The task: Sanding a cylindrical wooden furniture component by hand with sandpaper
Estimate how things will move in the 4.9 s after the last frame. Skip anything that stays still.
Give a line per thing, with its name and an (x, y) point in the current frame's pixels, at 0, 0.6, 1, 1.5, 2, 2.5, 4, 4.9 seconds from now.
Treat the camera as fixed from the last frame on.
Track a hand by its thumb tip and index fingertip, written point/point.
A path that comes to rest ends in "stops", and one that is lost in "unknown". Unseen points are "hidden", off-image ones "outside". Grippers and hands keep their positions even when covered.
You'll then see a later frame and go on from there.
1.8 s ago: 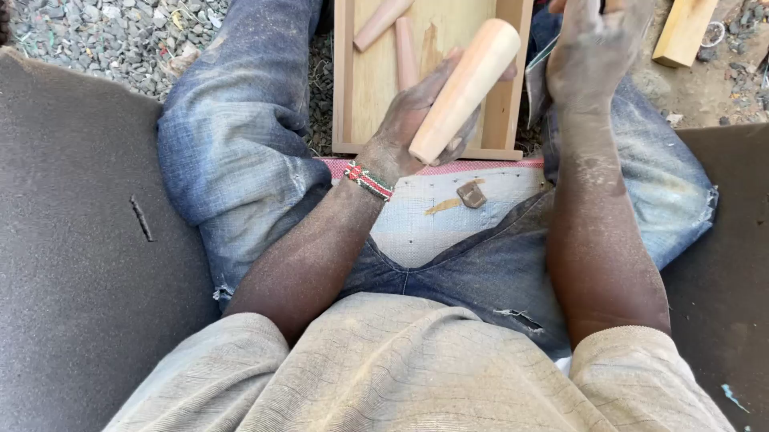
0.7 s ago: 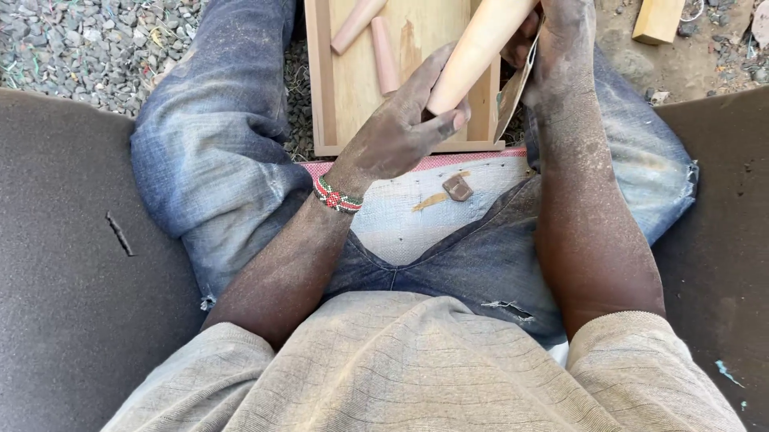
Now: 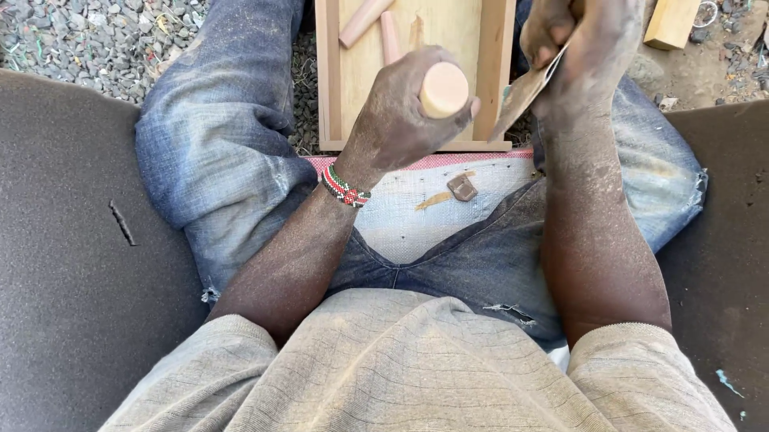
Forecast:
tapered cylindrical wooden furniture leg: (443, 91) (443, 112) (452, 123) (400, 90) (446, 34) (516, 9) (471, 50) (477, 54)
dark gray sandpaper piece: (526, 91) (519, 47) (510, 36) (346, 13) outside (391, 30) (407, 102) (412, 107)
left hand: (476, 101)/(457, 71) (454, 98)/(459, 107) (456, 87)/(459, 93) (349, 8)/(420, 52) (381, 10)/outside (403, 46)/outside (348, 15)/(382, 77) (351, 5)/(380, 82)
right hand: outside/(561, 26) (530, 39)/outside (621, 7)/outside (489, 17)/outside (456, 51)/(468, 10) outside (480, 15)/(476, 29) (489, 25)/(472, 32)

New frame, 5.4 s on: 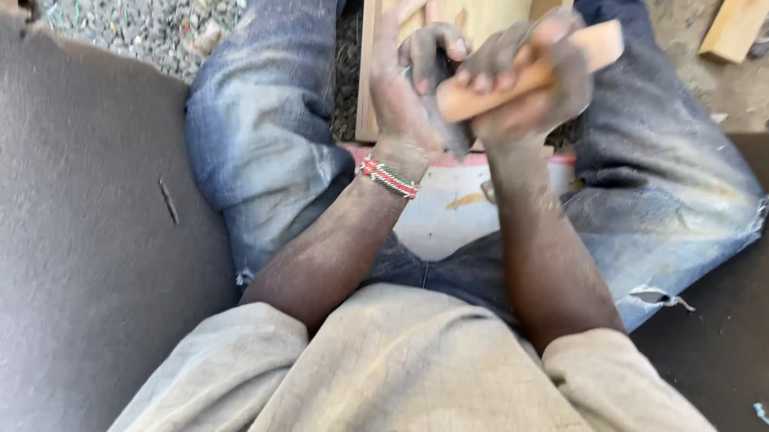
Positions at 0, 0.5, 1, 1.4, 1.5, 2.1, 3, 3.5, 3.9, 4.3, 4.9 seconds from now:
tapered cylindrical wooden furniture leg: (530, 72) (526, 79) (522, 91) (524, 101) (519, 104) (541, 72) (553, 81) (556, 69) (522, 116) (541, 70) (574, 64)
dark gray sandpaper piece: (442, 114) (428, 99) (425, 94) (434, 107) (430, 102) (449, 120) (452, 128) (455, 131) (429, 130) (439, 127) (415, 99)
left hand: (399, 12)/(408, 81) (368, 1)/(406, 48) (374, 5)/outside (381, 12)/(398, 83) (371, 11)/(394, 84) (386, 22)/(406, 93) (381, 24)/(401, 100) (395, 23)/(406, 96) (355, 22)/(390, 95) (359, 22)/(395, 94) outside/(367, 52)
right hand: (550, 35)/(538, 47) (538, 50)/(523, 58) (538, 69)/(521, 58) (539, 67)/(529, 65) (518, 86)/(512, 88) (556, 47)/(525, 61) (562, 73)/(544, 69) (596, 36)/(560, 61) (545, 94)/(526, 115) (572, 48)/(542, 48) (601, 14)/(578, 39)

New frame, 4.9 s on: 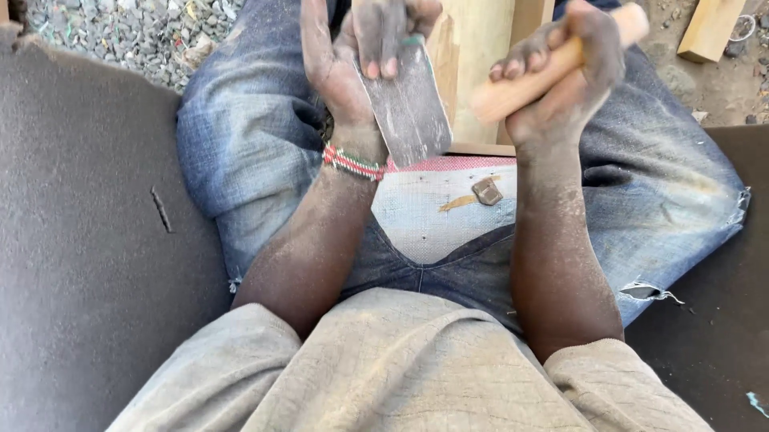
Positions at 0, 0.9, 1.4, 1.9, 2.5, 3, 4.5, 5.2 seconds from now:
tapered cylindrical wooden furniture leg: (559, 65) (550, 63) (525, 65) (523, 68) (524, 62) (505, 77) (503, 87) (501, 88)
dark gray sandpaper piece: (405, 103) (394, 66) (436, 92) (431, 112) (428, 104) (409, 95) (408, 92) (409, 87)
left hand: outside/(356, 58) (358, 7)/outside (412, 36)/(439, 9) (418, 50)/(434, 60) (404, 42)/(414, 50) (386, 42)/(398, 56) stops
right hand: (583, 15)/(562, 40) (643, 11)/(597, 24) (614, 15)/(561, 38) (520, 36)/(515, 45) (528, 33)/(518, 50) (501, 63)/(495, 56) (501, 63)/(498, 71) (498, 68)/(493, 69)

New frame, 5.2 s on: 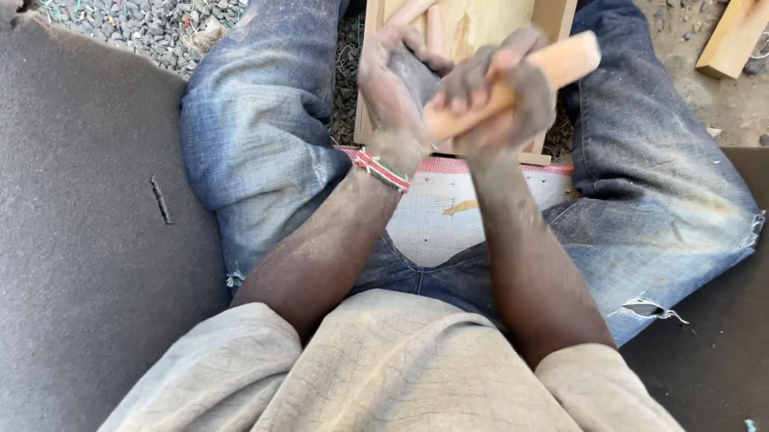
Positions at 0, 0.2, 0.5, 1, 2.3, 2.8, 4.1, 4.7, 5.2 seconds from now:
tapered cylindrical wooden furniture leg: (512, 88) (500, 95) (496, 86) (513, 63) (494, 99) (491, 100) (515, 71) (494, 99) (492, 80)
dark gray sandpaper piece: (415, 82) (408, 80) (406, 80) (428, 98) (402, 78) (395, 78) (409, 97) (389, 89) (390, 83)
left hand: (391, 33)/(408, 50) (382, 28)/(395, 36) (383, 24)/(392, 33) (413, 38)/(417, 49) (358, 3)/(386, 36) (364, 18)/(378, 32) (360, 27)/(382, 51) (336, 29)/(359, 57) (340, 24)/(365, 54)
right hand: (510, 67)/(504, 67) (488, 76)/(489, 79) (492, 57)/(483, 71) (506, 35)/(501, 48) (482, 78)/(478, 86) (481, 81)/(479, 84) (518, 43)/(514, 50) (507, 78)/(498, 77) (505, 44)/(496, 66)

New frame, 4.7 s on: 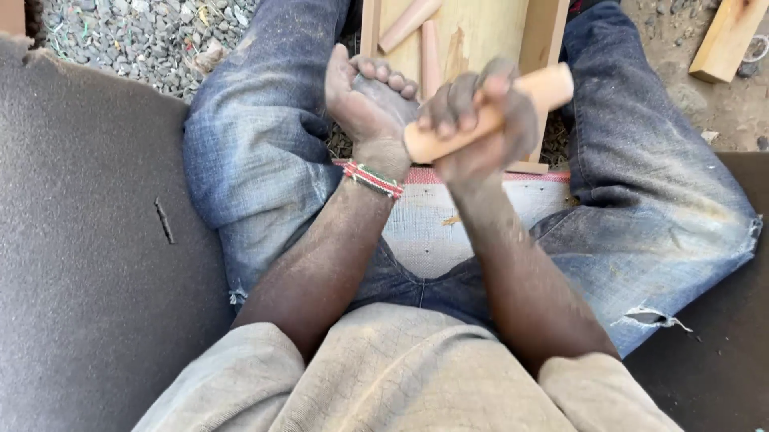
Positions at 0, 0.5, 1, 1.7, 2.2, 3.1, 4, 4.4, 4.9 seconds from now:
tapered cylindrical wooden furniture leg: (488, 115) (485, 97) (488, 91) (484, 108) (492, 108) (528, 110) (518, 101) (512, 98) (507, 106)
dark gray sandpaper piece: (388, 106) (389, 100) (397, 104) (396, 102) (401, 108) (374, 93) (448, 185) (449, 181) (441, 188)
left hand: (337, 51)/(358, 76) (340, 46)/(364, 73) (345, 46)/(368, 75) (332, 41)/(358, 74) (344, 45)/(371, 77) (316, 9)/(342, 45) (521, 113)/(537, 70) (507, 87)/(531, 71) (524, 119)/(540, 76)
right hand: (500, 95)/(491, 94) (497, 63)/(489, 84) (494, 62)/(489, 69) (496, 75)/(487, 90) (507, 77)/(494, 92) (588, 56)/(546, 86) (546, 66)/(532, 52) (487, 73)/(530, 51) (550, 80)/(522, 62)

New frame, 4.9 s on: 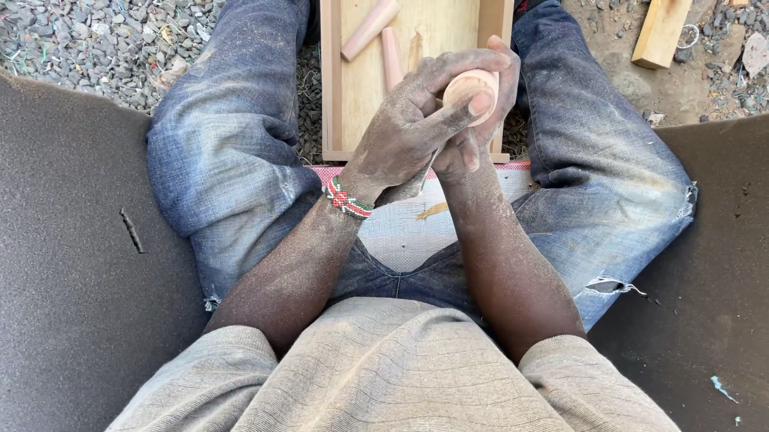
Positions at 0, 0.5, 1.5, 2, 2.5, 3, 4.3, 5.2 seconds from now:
tapered cylindrical wooden furniture leg: (472, 98) (520, 66) (412, 88) (428, 86) (477, 77) (468, 102) (459, 126) (464, 112)
dark gray sandpaper piece: (408, 182) (392, 150) (335, 81) (351, 78) (371, 106) (403, 143) (391, 140) (405, 150)
left hand: (481, 108)/(494, 65) (418, 75)/(448, 24) (250, 21)/(282, 10) (317, 11)/(353, 41) (298, 9)/(353, 62) (364, 48)/(375, 96) (352, 51)/(368, 91) (383, 80)/(395, 99)
right hand: (510, 70)/(482, 55) (597, 36)/(540, 34) (407, 64)/(365, 78) (449, 57)/(393, 46) (455, 75)/(458, 37) (494, 68)/(483, 84) (475, 100)/(463, 112) (503, 70)/(480, 93)

